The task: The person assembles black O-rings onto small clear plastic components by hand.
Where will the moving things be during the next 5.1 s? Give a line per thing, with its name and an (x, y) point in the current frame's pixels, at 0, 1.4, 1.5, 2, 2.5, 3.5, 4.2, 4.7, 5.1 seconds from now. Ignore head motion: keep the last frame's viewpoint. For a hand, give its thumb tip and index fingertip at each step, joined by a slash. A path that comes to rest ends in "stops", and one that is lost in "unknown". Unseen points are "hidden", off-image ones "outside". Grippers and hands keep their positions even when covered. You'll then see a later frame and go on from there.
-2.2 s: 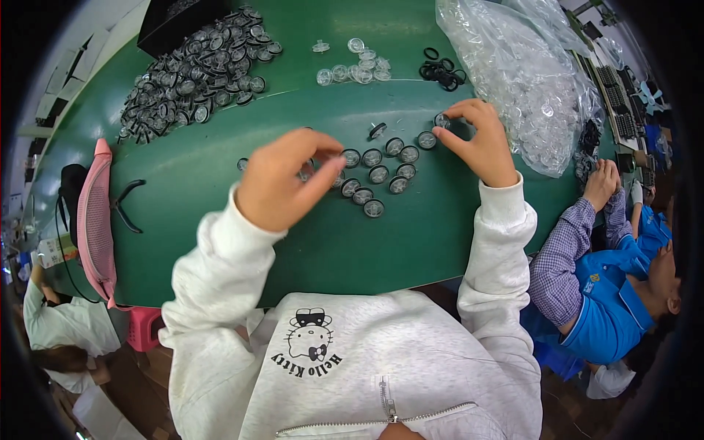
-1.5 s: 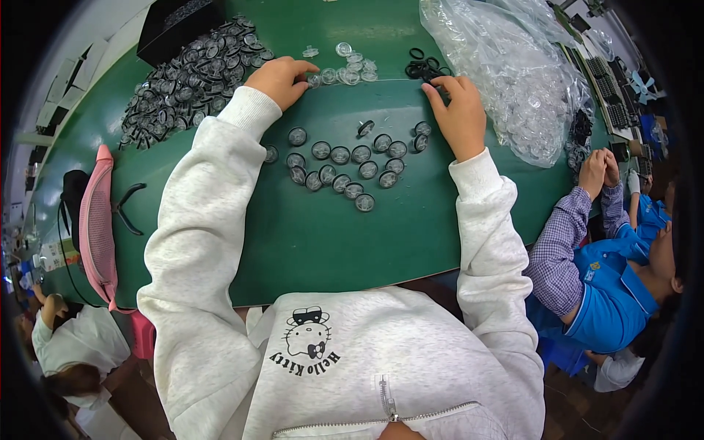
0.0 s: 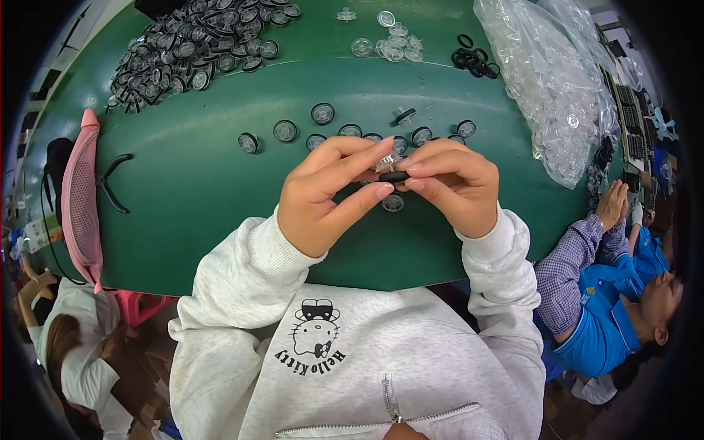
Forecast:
clear plastic wheel: (385, 163) (392, 193) (392, 191) (459, 117) (442, 125) stops
black rubber O-ring: (394, 176) (392, 188) (392, 185) (458, 114) (442, 125) stops
clear plastic wheel: (362, 48) (362, 48) (362, 48) (362, 48) (355, 43) (369, 167) (373, 171) (377, 160) (378, 156)
black rubber O-ring: hidden hidden hidden hidden (477, 70) (458, 90) (477, 93) (417, 155) (392, 172)
black rubber O-ring: hidden hidden hidden hidden hidden (457, 95) (468, 105) stops
left hand: (381, 196)/(392, 150) (379, 201)/(390, 178) (379, 199)/(391, 177) (375, 172)/(387, 151) (352, 47)/(349, 30) (371, 185)/(374, 151) (372, 192)/(376, 156) (362, 180)/(371, 145) (371, 182)/(379, 145)
right hand: (409, 187)/(409, 173) (401, 202)/(417, 186) (396, 200)/(408, 189) (444, 136)/(453, 112) (464, 92)/(473, 80) (467, 100)/(473, 86) (474, 95)/(476, 83) (419, 165)/(423, 142) (397, 188)/(402, 166)

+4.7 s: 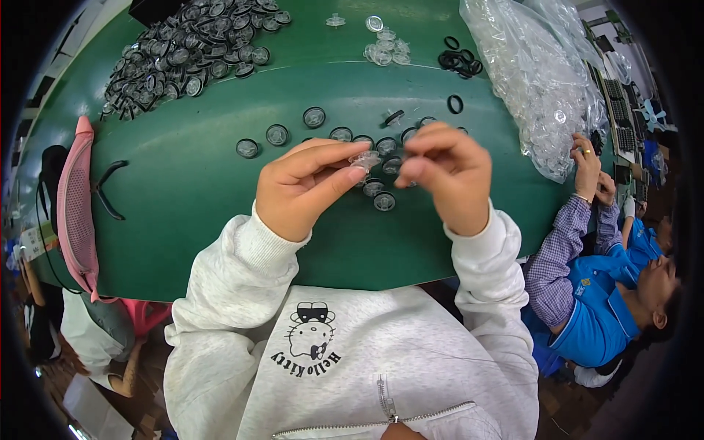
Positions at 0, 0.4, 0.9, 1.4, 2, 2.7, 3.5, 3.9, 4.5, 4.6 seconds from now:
clear plastic wheel: (366, 161) (366, 156) (376, 167) (370, 157) (362, 151) (370, 163) (378, 169) (375, 173) (382, 183) (381, 191)
black rubber O-ring: (405, 154) (380, 171) (378, 170) (378, 169) (391, 163) (376, 171) (379, 173) (375, 177) (382, 185) (381, 189)
left hand: (353, 180)/(361, 146) (361, 182)/(368, 146) (358, 187)/(374, 163) (362, 186)/(372, 148) (361, 187)/(364, 138) (359, 190)/(369, 150) (356, 187)/(377, 161) (356, 192)/(371, 167) (359, 196)/(376, 178) (359, 200)/(377, 183)
right hand: (407, 164)/(410, 142) (387, 187)/(391, 165) (383, 181)/(389, 160) (394, 176)/(396, 163) (392, 183)/(396, 152) (386, 187)/(389, 166) (380, 188)/(384, 164) (380, 188)/(383, 168) (384, 195)/(389, 181) (388, 199)/(392, 183)

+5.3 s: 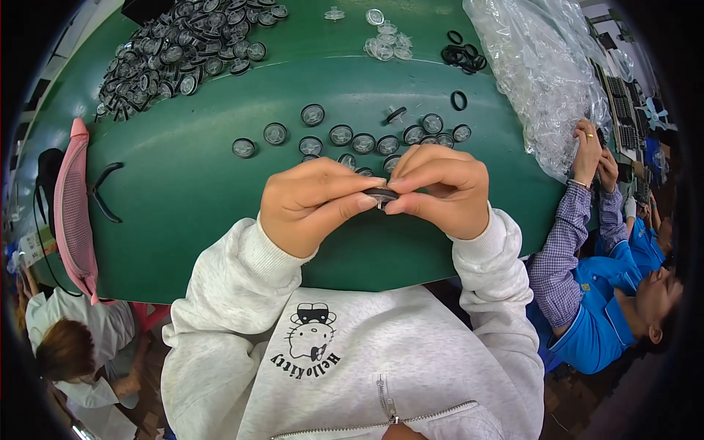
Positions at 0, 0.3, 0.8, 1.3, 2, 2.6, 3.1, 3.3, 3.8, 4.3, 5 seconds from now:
clear plastic wheel: (381, 197) (379, 189) (434, 125) (409, 104) stops
black rubber O-ring: (381, 192) (379, 185) (434, 125) (409, 104) stops
black rubber O-ring: (459, 100) (459, 100) (459, 100) (460, 97) (460, 156) (397, 166) (395, 170) (399, 177) (398, 187) (387, 164) (383, 105)
clear plastic wheel: hidden hidden hidden (381, 53) (381, 153) (390, 150) (395, 164) (398, 174) (396, 191) (387, 165) (383, 105)
left hand: (361, 208)/(376, 190) (365, 198)/(373, 176) (358, 150)/(364, 141) (375, 71)/(384, 58) (370, 158)/(378, 122) (386, 182)/(396, 138) (375, 182)/(392, 156) (379, 188)/(397, 166) (382, 197)/(394, 178) (374, 169)/(378, 150) (362, 110)/(366, 100)
right hand: (390, 209)/(393, 192) (380, 200)/(386, 181) (419, 139)/(430, 123) (465, 99)/(466, 92) (453, 150)/(451, 137) (405, 176)/(406, 158) (398, 177)/(398, 148) (402, 184)/(402, 155) (406, 202)/(417, 178) (394, 177)/(396, 153) (458, 87)/(465, 74)

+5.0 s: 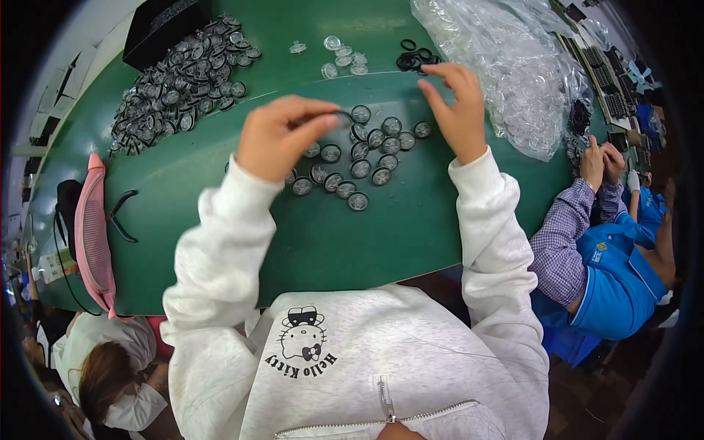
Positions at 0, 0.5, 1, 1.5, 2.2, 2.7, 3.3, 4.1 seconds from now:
clear plastic wheel: (329, 70) (328, 72) (331, 79) (327, 158) (348, 168) (348, 170) (353, 174) (355, 175)
black rubber O-ring: hidden (424, 66) (429, 82) (383, 156) (362, 180) stops
left hand: (327, 126)/(331, 116) (324, 89)/(328, 84) (318, 88)/(326, 77) (316, 163)/(324, 140) (349, 195)/(351, 156) (348, 188)/(358, 153) (341, 185)/(353, 155) (339, 188)/(342, 171)
right hand: (416, 90)/(419, 76) (424, 80)/(423, 72) (432, 78)/(433, 75) (388, 144)/(378, 142) (365, 177)/(363, 164) (364, 181)/(361, 163) (359, 184)/(356, 165) (363, 191)/(357, 171)

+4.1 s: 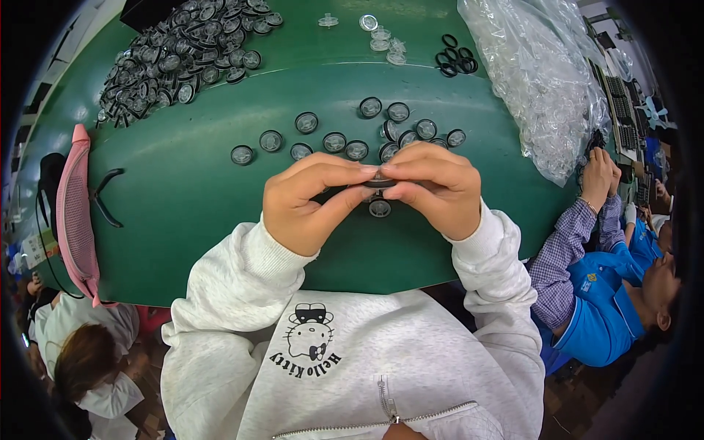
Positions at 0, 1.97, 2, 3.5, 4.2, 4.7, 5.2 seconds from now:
clear plastic wheel: (380, 179) (347, 123) stops
black rubber O-ring: (380, 184) (347, 123) stops
clear plastic wheel: hidden hidden hidden (384, 145) (398, 156) (392, 165) (395, 170)
black rubber O-ring: hidden (461, 78) (462, 81) (408, 160) (394, 167) (397, 170) (395, 173)
left hand: (359, 191)/(368, 175) (374, 53)/(386, 49) (374, 53)/(387, 48) (379, 185)/(377, 138) (383, 189)/(393, 155) (381, 189)/(391, 158) (378, 191)/(394, 160)
right hand: (385, 198)/(386, 178) (467, 89)/(464, 80) (468, 89)/(463, 81) (412, 178)/(416, 157) (402, 176)/(407, 162) (405, 176)/(405, 155) (401, 188)/(406, 163)

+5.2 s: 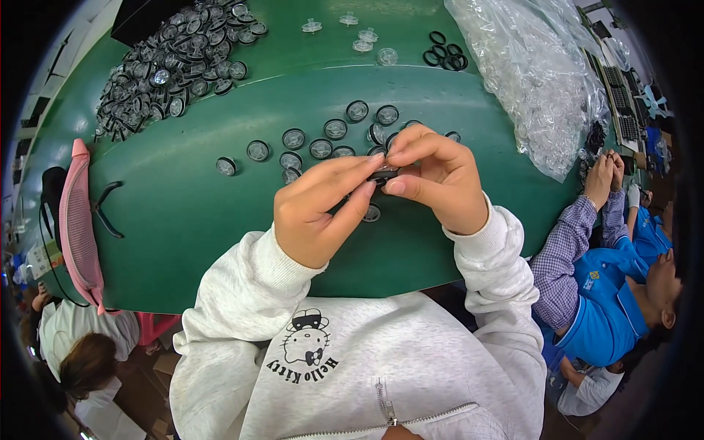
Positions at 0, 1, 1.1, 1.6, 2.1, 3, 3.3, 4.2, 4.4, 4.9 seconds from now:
clear plastic wheel: (384, 173) (385, 183) (384, 187) (379, 187) (378, 180) (341, 98) (341, 108) stops
black rubber O-ring: (384, 176) (385, 184) (384, 185) (379, 183) (378, 177) (341, 98) (341, 108) stops
clear plastic wheel: (387, 56) (387, 56) (387, 56) (387, 56) (387, 56) (387, 56) (387, 56) (371, 160) (363, 160) (375, 147)
black rubber O-ring: hidden hidden hidden hidden hidden (450, 62) (448, 60) (423, 146) (410, 167) (397, 176)
left hand: (368, 195)/(381, 164) (364, 200)/(380, 173) (364, 199)/(380, 174) (366, 198)/(376, 173) (367, 193)/(372, 166) (328, 89)/(327, 86) (339, 78)/(337, 75) (370, 179)/(368, 151) (362, 184)/(362, 141) (380, 192)/(381, 137)
right hand: (390, 191)/(393, 166) (393, 192)/(390, 176) (394, 195)/(391, 179) (394, 194)/(395, 178) (387, 194)/(388, 173) (452, 69)/(454, 63) (450, 71)/(453, 61) (422, 152)/(427, 134) (411, 170)/(415, 153) (397, 183)/(399, 160)

